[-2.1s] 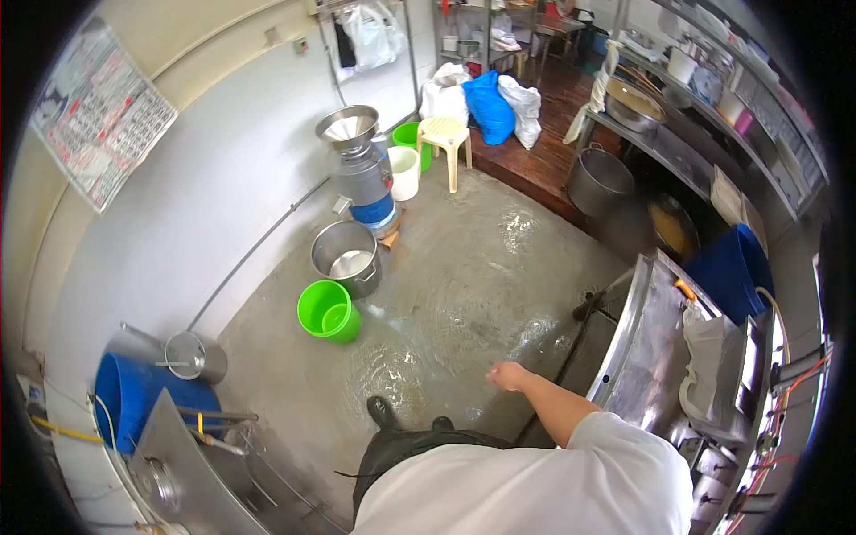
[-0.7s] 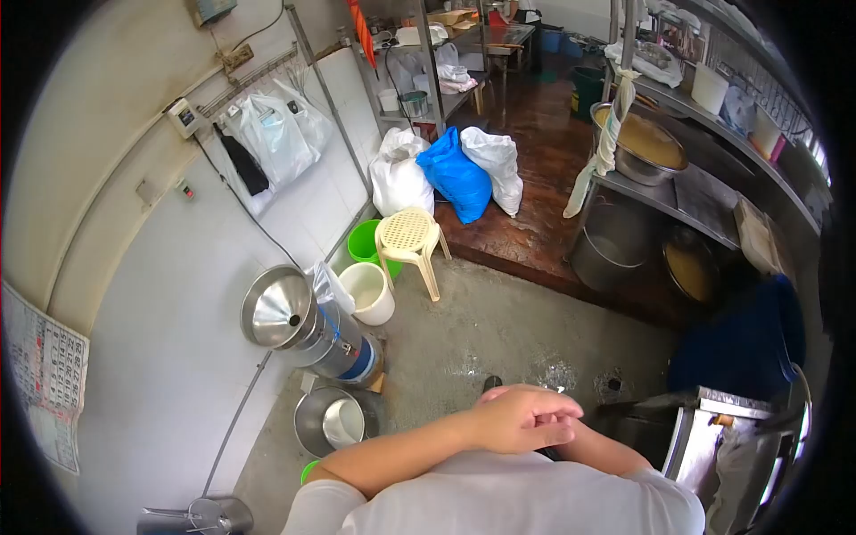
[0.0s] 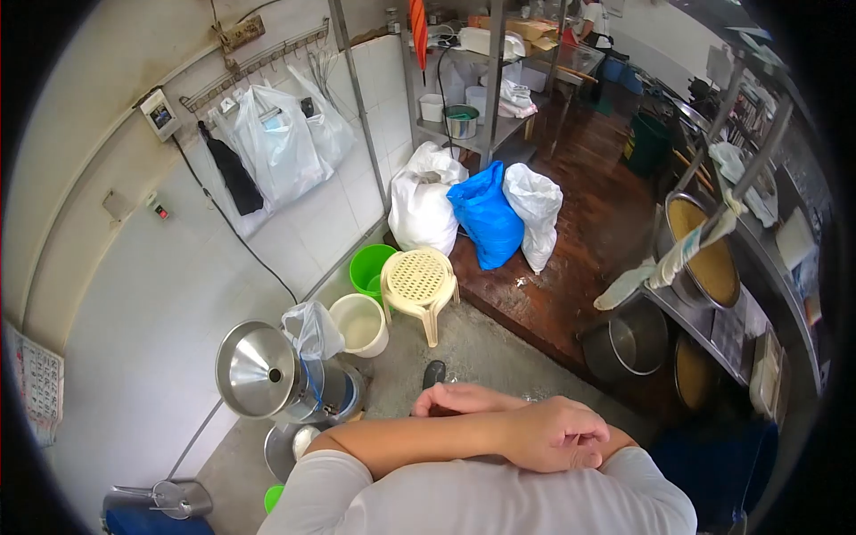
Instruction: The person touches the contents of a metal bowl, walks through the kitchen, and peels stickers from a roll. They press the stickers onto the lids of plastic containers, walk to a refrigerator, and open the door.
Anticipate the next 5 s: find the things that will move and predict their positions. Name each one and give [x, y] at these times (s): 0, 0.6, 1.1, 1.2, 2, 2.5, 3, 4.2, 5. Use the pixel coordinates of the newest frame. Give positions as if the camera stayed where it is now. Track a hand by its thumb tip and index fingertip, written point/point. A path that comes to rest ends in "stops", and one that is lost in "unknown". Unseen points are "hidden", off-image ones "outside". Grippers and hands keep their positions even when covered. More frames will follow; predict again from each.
left hand: [594, 461]/[606, 435] [532, 262]/[543, 262] [606, 344]/[616, 345] [632, 378]/[639, 380] [690, 435]/[684, 441] [727, 329]/[730, 322] [734, 291]/[736, 288] [733, 291]/[732, 287] [728, 305]/[723, 303]
right hand: [434, 380]/[422, 419] [458, 218]/[438, 245] [545, 255]/[527, 283] [581, 257]/[551, 280] [671, 407]/[665, 410] [700, 409]/[692, 414] [703, 414]/[698, 419] [705, 431]/[701, 435] [707, 427]/[703, 430]

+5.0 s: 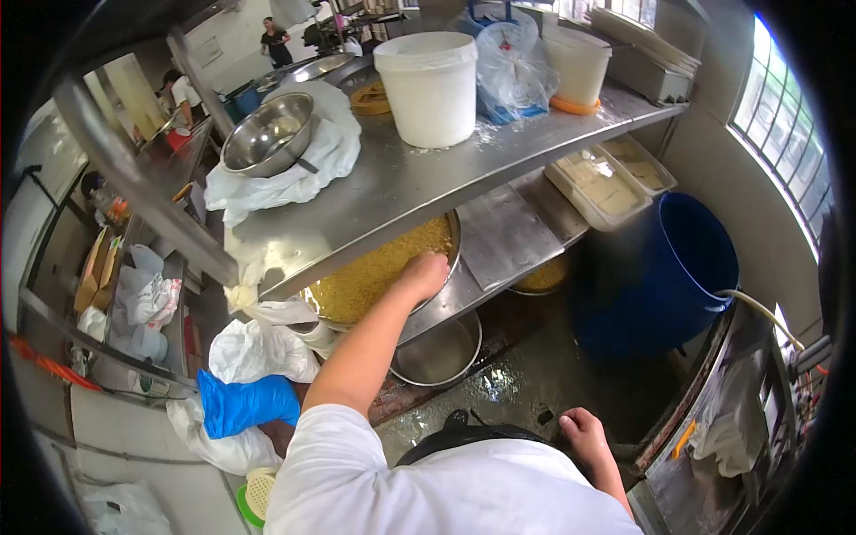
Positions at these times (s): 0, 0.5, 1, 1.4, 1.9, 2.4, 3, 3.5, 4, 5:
left hand: [447, 264]/[440, 267] [398, 326]/[396, 315] [397, 331]/[374, 302] [390, 350]/[374, 310] [327, 364]/[300, 349] [368, 415]/[364, 416] [260, 510]/[263, 513] [234, 424]/[234, 422] [204, 307]/[206, 306] [179, 244]/[180, 248]
right hand: [563, 418]/[565, 416] [545, 423]/[548, 422] [504, 439]/[510, 433] [402, 430]/[410, 423] [317, 362]/[322, 319] [333, 364]/[348, 344] [331, 341]/[363, 331] [336, 348]/[363, 332] [273, 331]/[289, 339] [215, 153]/[222, 153]

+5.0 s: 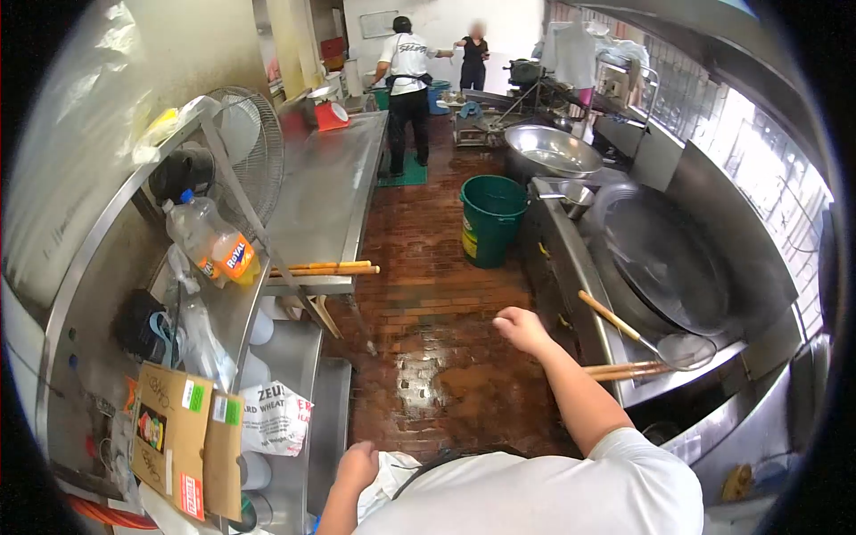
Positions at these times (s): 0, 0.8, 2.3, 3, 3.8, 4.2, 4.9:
left hand: [378, 448]/[372, 446] [421, 269]/[414, 274] [435, 314]/[446, 325] [427, 258]/[438, 265] [427, 253]/[439, 263] [445, 259]/[457, 269] [491, 305]/[498, 314]
right hand: [496, 320]/[500, 316] [513, 248]/[518, 246] [363, 94]/[365, 92] [307, 117]/[308, 114] [299, 119]/[299, 114] [300, 108]/[300, 102] [315, 92]/[310, 85]

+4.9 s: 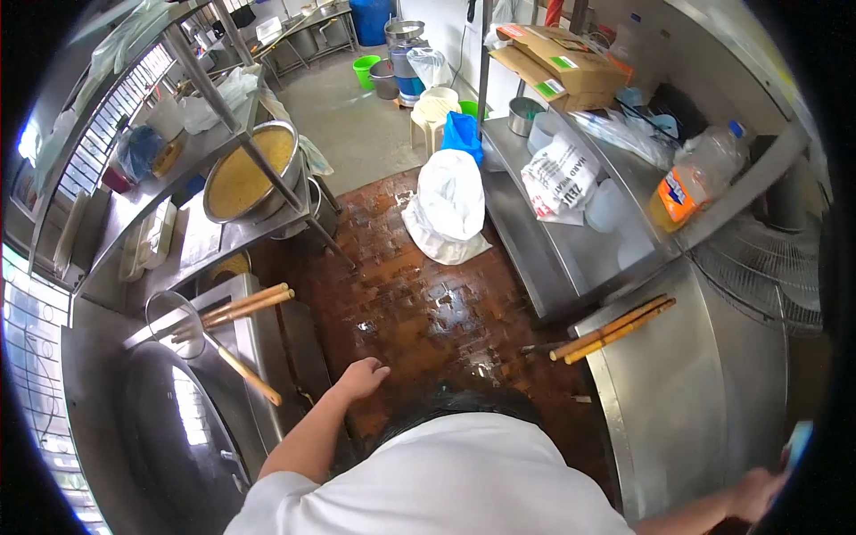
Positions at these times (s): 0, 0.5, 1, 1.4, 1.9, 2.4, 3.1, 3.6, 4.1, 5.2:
light blue strip of white label stickers: hidden [440, 149] [378, 100] [368, 65] [366, 34] [342, 22] [292, 38] [266, 50] [260, 55] [248, 61]
left hand: [388, 366]/[379, 365] [398, 195]/[394, 189] [370, 94]/[368, 91] [365, 76]/[368, 78] [353, 62]/[353, 67] [319, 72]/[318, 77] [287, 43]/[291, 44] [262, 52]/[262, 53] [259, 53]/[259, 54] [253, 63]/[253, 65]

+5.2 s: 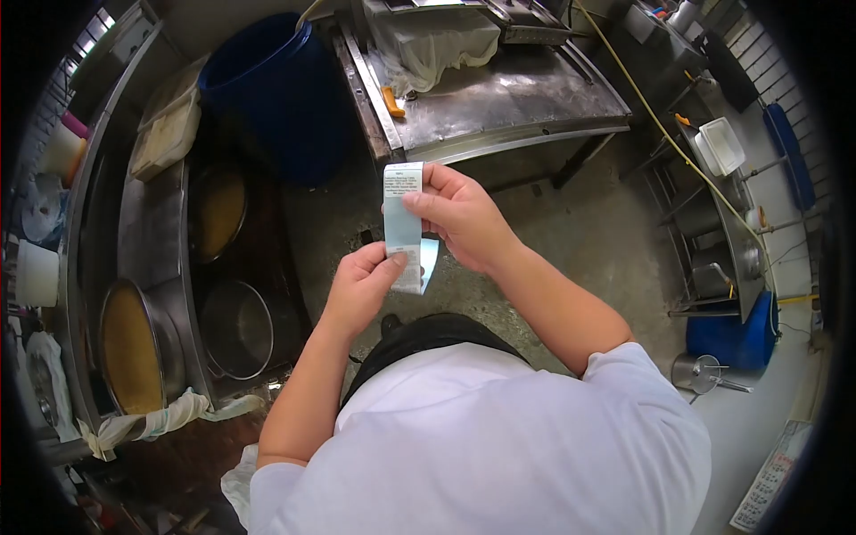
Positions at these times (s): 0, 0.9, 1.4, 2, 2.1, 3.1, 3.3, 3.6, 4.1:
light blue strip of white label stickers: [404, 227] [426, 216] [440, 204] [437, 205] [436, 205] [438, 201] [445, 191] [452, 182] [438, 160]
left hand: [403, 254]/[414, 248] [370, 245]/[416, 275] [367, 247]/[416, 281] [357, 252]/[410, 282] [362, 255]/[410, 281] [390, 291]/[406, 290] [389, 295]/[405, 294] [390, 294]/[406, 292] [402, 283]/[390, 252]
right hand: [409, 193]/[396, 179] [443, 130]/[433, 122] [480, 95]/[471, 90] [497, 80]/[489, 76] [496, 81]/[489, 71] [495, 73]/[491, 66] [497, 72]/[494, 65] [504, 71]/[494, 63] [445, 138]/[428, 123]

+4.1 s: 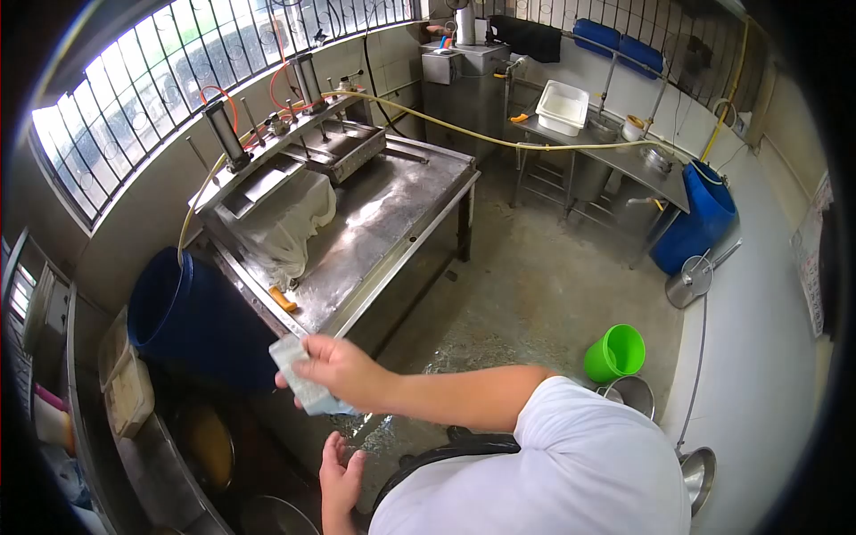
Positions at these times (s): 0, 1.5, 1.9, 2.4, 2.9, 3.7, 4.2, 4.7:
light blue strip of white label stickers: [302, 377] [359, 405] [478, 339] [533, 247] [592, 215] [544, 89] [510, 75] [486, 97]
left hand: [358, 451]/[338, 432] [277, 490]/[280, 491] [392, 354]/[384, 359] [445, 287]/[436, 293] [513, 153]/[507, 157] [529, 98]/[528, 103] [461, 101]/[459, 106] [446, 150]/[441, 153]
right hand: [295, 362]/[281, 354] [338, 369]/[327, 359] [460, 318]/[450, 321] [527, 228]/[518, 226] [585, 204]/[582, 205] [551, 96]/[545, 90] [514, 78]/[508, 75] [490, 94]/[487, 97]

